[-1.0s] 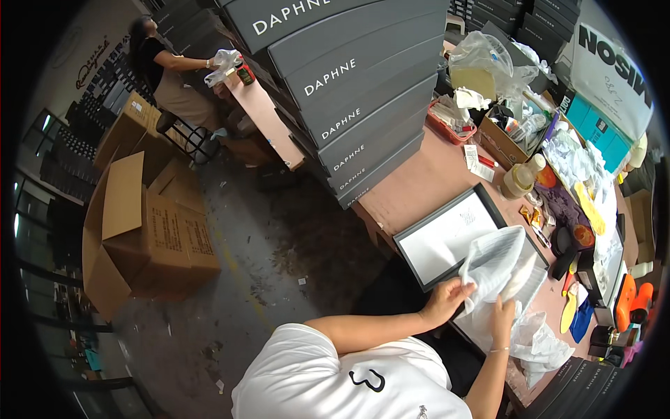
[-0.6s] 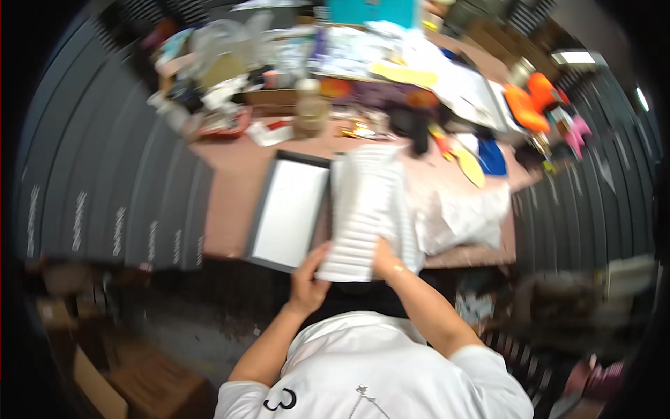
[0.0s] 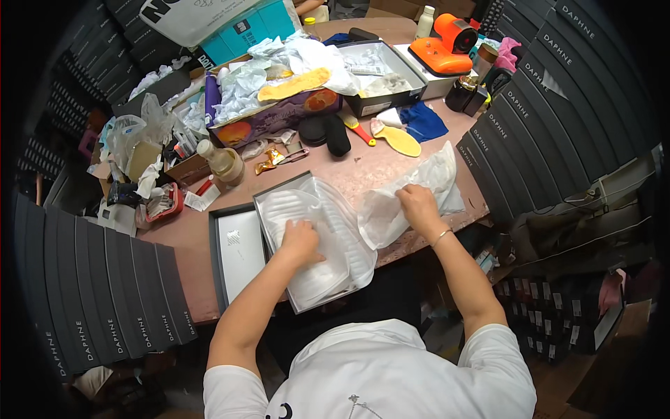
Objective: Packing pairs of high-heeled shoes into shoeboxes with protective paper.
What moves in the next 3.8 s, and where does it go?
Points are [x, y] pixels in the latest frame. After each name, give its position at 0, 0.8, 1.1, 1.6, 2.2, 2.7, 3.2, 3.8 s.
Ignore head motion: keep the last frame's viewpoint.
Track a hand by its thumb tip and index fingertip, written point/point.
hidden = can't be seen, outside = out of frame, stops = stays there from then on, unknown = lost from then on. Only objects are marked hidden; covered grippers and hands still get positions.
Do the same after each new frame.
dark gray shoebox lid: [239, 255] [239, 255] [239, 255] [239, 255] [239, 255] [239, 255] [239, 255] [228, 242]
white ribbed foam sheet: [322, 239] [329, 236] [329, 236] [329, 236] [337, 233] [340, 204] [300, 243] [300, 243]
high-heeled shoe in white dust bag: [410, 199] [277, 267] [294, 256] [307, 231] [310, 231] [308, 228] hidden hidden
left hand: [324, 264]/[309, 239] [282, 270]/[290, 248] [259, 249]/[235, 219] [331, 227]/[312, 221] [336, 242]/[314, 223] [308, 252]/[296, 237] [272, 287]/[250, 269] [238, 301]/[243, 284]
right hand: [402, 201]/[398, 190] [323, 368]/[305, 372] [344, 296]/[335, 241] [361, 271]/[362, 268] [363, 243]/[357, 244] [400, 222]/[396, 213] [290, 259]/[279, 226] [312, 251]/[306, 219]

